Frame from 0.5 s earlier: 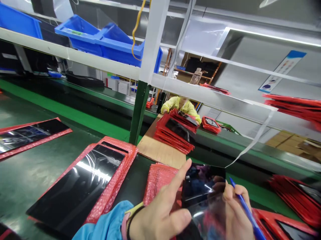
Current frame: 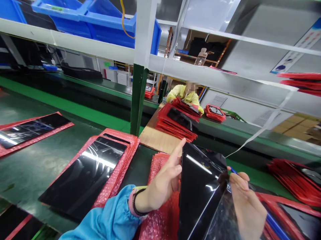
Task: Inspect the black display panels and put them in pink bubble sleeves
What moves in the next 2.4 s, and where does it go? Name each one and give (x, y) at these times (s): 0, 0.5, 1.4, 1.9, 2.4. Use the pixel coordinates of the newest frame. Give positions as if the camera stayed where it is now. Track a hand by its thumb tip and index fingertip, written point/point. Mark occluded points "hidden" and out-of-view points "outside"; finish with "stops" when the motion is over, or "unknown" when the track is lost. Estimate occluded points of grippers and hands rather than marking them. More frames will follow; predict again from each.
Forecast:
black display panel with clear film: (206, 197) (204, 205) (175, 220) (106, 187) (84, 174)
pink bubble sleeve: (160, 213) (160, 213) outside (121, 196) (95, 178)
blue pen: (254, 202) (257, 207) (203, 190) (209, 219) (196, 193)
left hand: (182, 165)/(185, 139) (182, 162)/(184, 141) (172, 190)/(164, 183) (111, 159)/(113, 151) (90, 149)/(84, 150)

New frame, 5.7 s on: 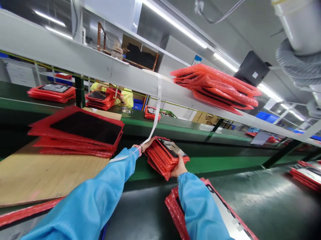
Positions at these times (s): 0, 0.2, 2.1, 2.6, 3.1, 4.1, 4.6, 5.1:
black display panel with clear film: (25, 228) (25, 228) (25, 228) (25, 228) (25, 228) outside outside (70, 206)
blue pen: (103, 233) (103, 233) (103, 233) (103, 233) (103, 233) (103, 233) (103, 233) (135, 231)
stack of panels in pink bubble sleeves: (166, 157) (159, 168) outside outside (160, 230) stops
left hand: (158, 142)/(157, 145) (149, 149)/(148, 153) unknown
right hand: (171, 153)/(166, 154) (165, 159)/(158, 163) outside unknown

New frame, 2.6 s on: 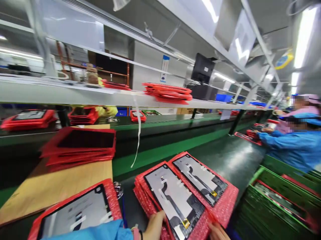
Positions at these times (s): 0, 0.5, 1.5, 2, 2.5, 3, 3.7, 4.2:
black display panel with clear film: (75, 217) (75, 217) outside outside (66, 208) (50, 194) (54, 200) (53, 200)
blue pen: (123, 213) (123, 213) (123, 213) (123, 213) (138, 183) (124, 188) (120, 212) (123, 209)
stack of panels in pink bubble sleeves: (171, 200) (153, 185) stops
left hand: (171, 220)/(168, 215) outside/(59, 222) outside outside (32, 214)/(51, 193) outside/(18, 179) (17, 199)/(29, 178) (12, 196)/(21, 174)

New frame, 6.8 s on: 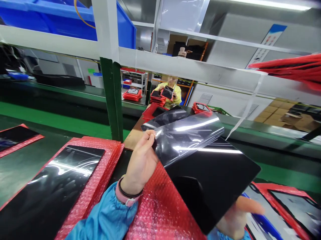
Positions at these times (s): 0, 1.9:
black display panel with clear film: (206, 173) (163, 162)
blue pen: (263, 223) (248, 227)
left hand: (155, 133)/(157, 133) (129, 128)/(128, 132)
right hand: (229, 184)/(199, 175) (207, 192)/(193, 183)

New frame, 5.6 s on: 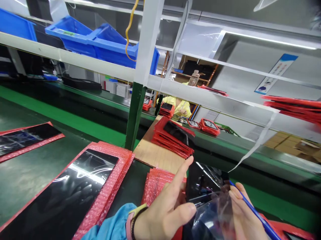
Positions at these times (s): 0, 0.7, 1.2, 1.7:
black display panel with clear film: (211, 203) (209, 204) (206, 213) (204, 213)
blue pen: (256, 213) (265, 224) (272, 233) (264, 223)
left hand: (198, 209)/(192, 158) (192, 183)/(204, 169) (194, 184)/(201, 175) (191, 175)/(198, 163)

